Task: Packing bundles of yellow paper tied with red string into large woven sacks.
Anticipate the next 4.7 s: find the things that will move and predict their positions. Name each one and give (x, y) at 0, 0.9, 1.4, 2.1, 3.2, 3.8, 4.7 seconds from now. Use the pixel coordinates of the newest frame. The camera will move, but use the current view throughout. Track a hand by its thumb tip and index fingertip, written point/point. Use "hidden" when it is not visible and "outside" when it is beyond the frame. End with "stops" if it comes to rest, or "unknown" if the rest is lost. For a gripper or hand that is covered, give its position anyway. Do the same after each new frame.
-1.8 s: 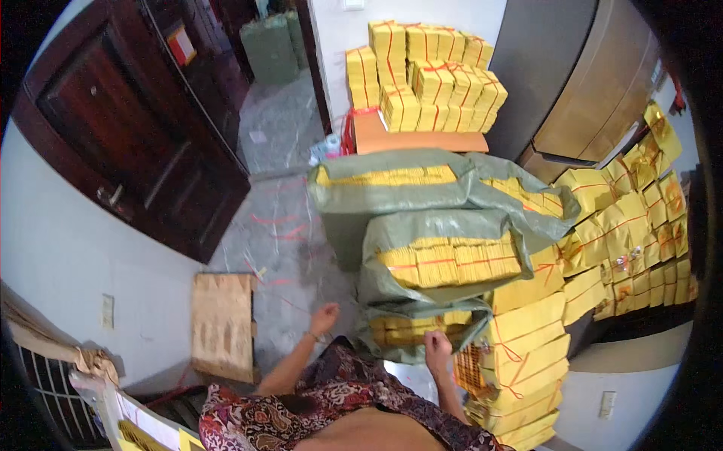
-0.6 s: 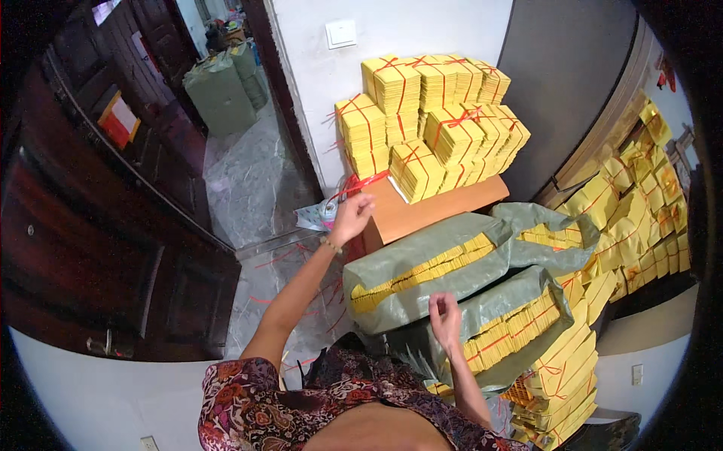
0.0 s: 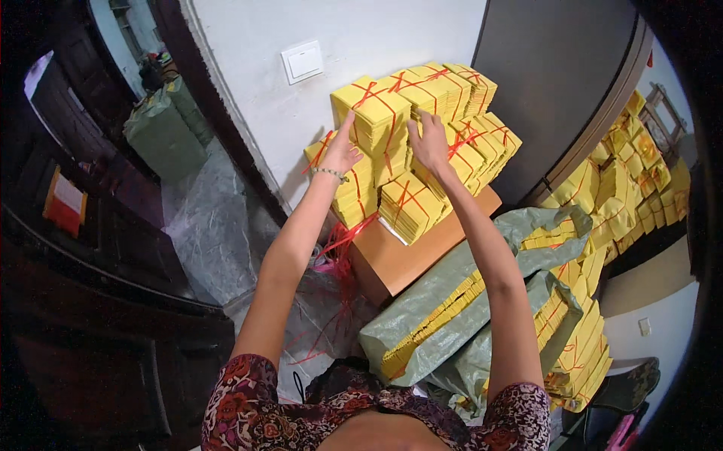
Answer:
yellow paper bundle tied with red string: (372, 113) (390, 132) (541, 291) (548, 331) stops
yellow paper bundle tied with red string: (324, 157) (324, 157) (324, 157) (324, 157) (323, 170) (486, 307) (514, 365)
left hand: (353, 114)/(343, 132) (344, 156)/(362, 146) (517, 298)/(523, 296) (491, 332)/(493, 322) (299, 190)/(309, 184) (456, 325)/(462, 319) (391, 201)/(387, 193)
right hand: (410, 122)/(419, 112) (386, 179)/(412, 154) (546, 315)/(555, 310) (556, 336)/(566, 333) (316, 195)/(337, 183) (477, 341)/(501, 333) (491, 291)/(493, 282)

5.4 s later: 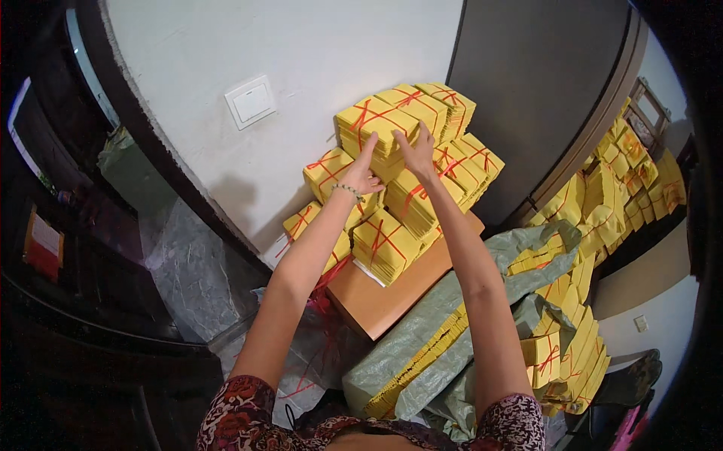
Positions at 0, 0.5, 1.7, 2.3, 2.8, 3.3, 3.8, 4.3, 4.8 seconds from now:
yellow paper bundle tied with red string: (375, 127) (369, 139) (568, 321) (563, 324) stops
yellow paper bundle tied with red string: (420, 201) (420, 201) (420, 201) (428, 196) (410, 193) (406, 208) (393, 214) (399, 231) (441, 364)
yellow paper bundle tied with red string: (458, 171) (458, 171) (458, 171) (458, 171) (458, 171) (448, 172) (434, 174) (468, 214) (550, 347)
left hand: (377, 134)/(368, 159) (348, 175)/(364, 168) (571, 342)/(568, 345) (438, 211)/(401, 207) (413, 204)/(399, 207) (384, 218)/(392, 211) (366, 218)/(379, 213) (363, 236)/(383, 234) (425, 346)/(443, 348)
right hand: (397, 132)/(423, 124) (361, 173)/(380, 148) (585, 327)/(585, 326) (582, 326)/(586, 325) (489, 222)/(491, 217) (464, 165)/(469, 161) (447, 177)/(449, 178) (479, 206)/(487, 205) (569, 353)/(571, 355)

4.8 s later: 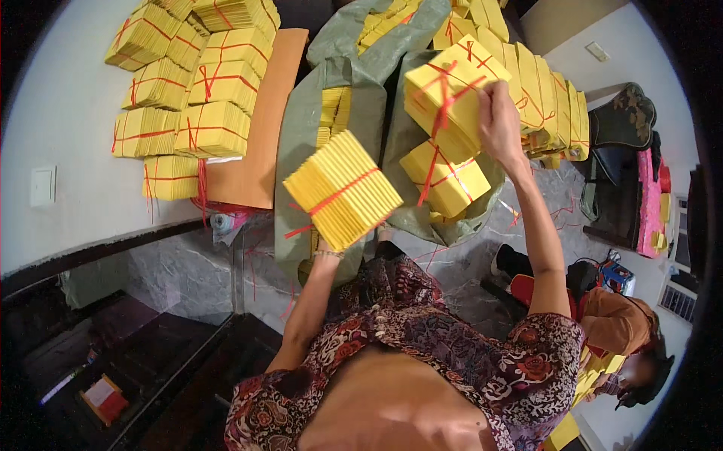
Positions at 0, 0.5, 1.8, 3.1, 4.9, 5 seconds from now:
yellow paper bundle tied with red string: (342, 189) (393, 190) (392, 207) stops
yellow paper bundle tied with red string: (450, 99) (456, 112) (462, 120) stops
yellow paper bundle tied with red string: (212, 130) (212, 130) (206, 134) (240, 244) (548, 222) (553, 214)
yellow paper bundle tied with red string: (225, 85) (225, 85) (225, 85) (236, 137) (550, 144) (543, 133)
left hand: (316, 182)/(343, 169) (355, 188)/(379, 179) (207, 154)/(231, 145) (219, 271)/(228, 246) (510, 258)/(501, 223) (519, 246)/(508, 215)
right hand: (481, 95)/(489, 97) (488, 113)/(493, 114) (218, 132)/(227, 124) (224, 103)/(237, 96) (568, 134)/(568, 136) (560, 118)/(561, 121)

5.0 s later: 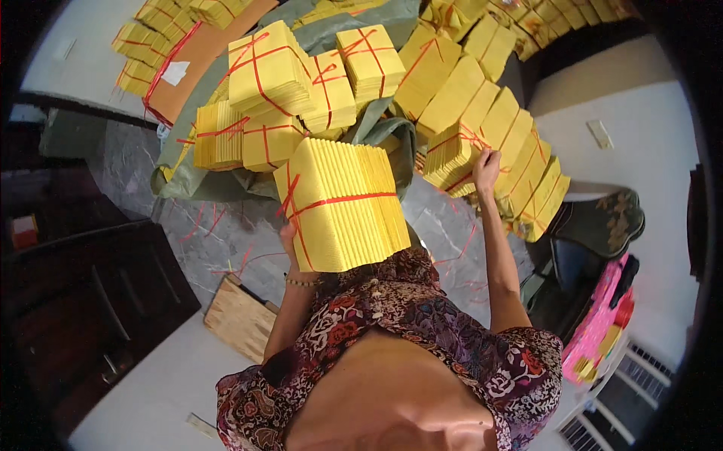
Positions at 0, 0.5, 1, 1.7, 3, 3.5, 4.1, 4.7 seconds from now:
yellow paper bundle tied with red string: (342, 204) (375, 208) (397, 211) (377, 205) (387, 187) (397, 175) (404, 168) (388, 175)
yellow paper bundle tied with red string: (456, 159) (449, 114) (447, 115) (459, 122) (459, 122) (459, 122) (459, 122) (445, 124)
green woven sack: (390, 141) (390, 141) (390, 141) (367, 193) (372, 184) (371, 184) (362, 190) (362, 190)
right hand: (483, 147)/(487, 153) (467, 111)/(470, 116) (455, 129)/(460, 127) (420, 206)/(422, 195) (419, 157)/(417, 147) (418, 155)/(413, 146) (450, 139)/(448, 129) (469, 100)/(461, 107)

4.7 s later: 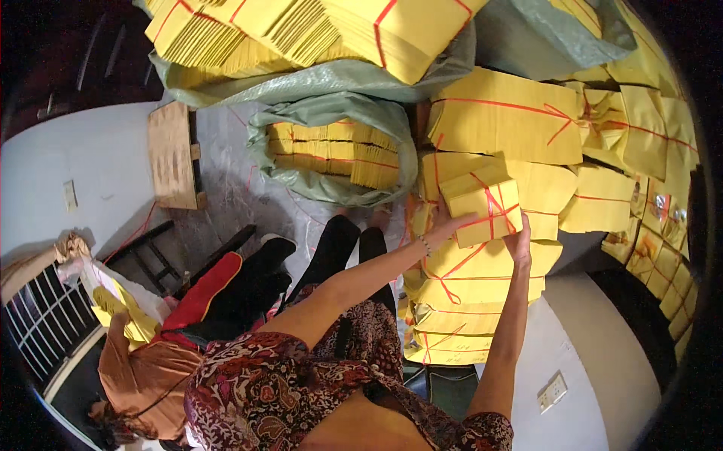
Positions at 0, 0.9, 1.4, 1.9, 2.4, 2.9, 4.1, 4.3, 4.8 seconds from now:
yellow paper bundle tied with red string: (401, 32) (401, 32) (401, 32) (401, 32) (401, 32) (401, 32) (320, 193) (305, 180) (321, 171)
yellow paper bundle tied with red string: (482, 204) (309, 186) (329, 146) (344, 140) (343, 136) stops
green woven sack: (333, 150) (333, 150) (344, 154) (335, 161) (322, 151) (322, 151) (322, 151) (322, 151) (350, 160)
left hand: (478, 225)/(455, 202) (291, 195)/(288, 179) (338, 148)/(303, 139) (368, 136)/(335, 124) (340, 135)/(333, 129) (377, 138)/(367, 121) (297, 210)/(284, 189) (287, 185)/(272, 178) (330, 181)/(291, 162)
right hand: (527, 221)/(514, 214) (359, 183)/(353, 179) (382, 107)/(381, 106) (408, 111)/(393, 107) (357, 124)/(352, 125) (540, 57)/(539, 50) (361, 201)/(362, 190) (342, 181)/(342, 182) (351, 224)/(351, 220)

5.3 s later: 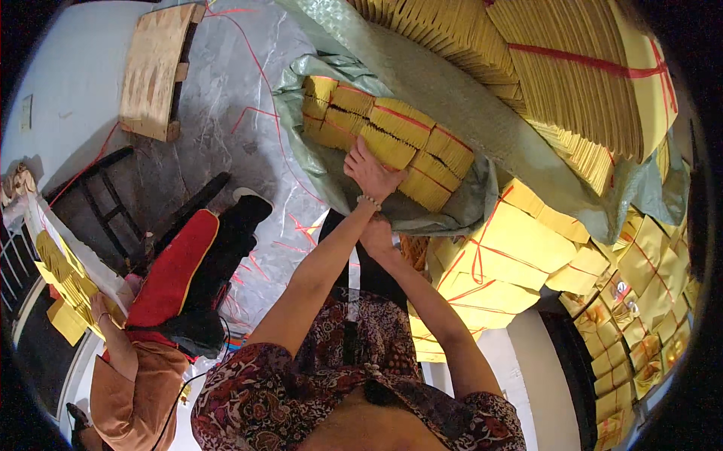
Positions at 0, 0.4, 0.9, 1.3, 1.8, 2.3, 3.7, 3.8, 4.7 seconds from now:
yellow paper bundle tied with red string: hidden hidden hidden hidden hidden hidden (360, 206) (359, 182) (326, 119)
green woven sack: (384, 147) (378, 145) (386, 158) (389, 161) (388, 142) stops
left hand: (404, 169)/(359, 136) (365, 155)/(329, 137) (382, 164)/(363, 146) (393, 171)/(368, 145) (381, 162)/(361, 145) unknown
right hand: (363, 228)/(361, 221) (431, 213)/(469, 210) (454, 216)/(463, 218) (469, 222)/(472, 220) (495, 242)/(492, 237) unknown

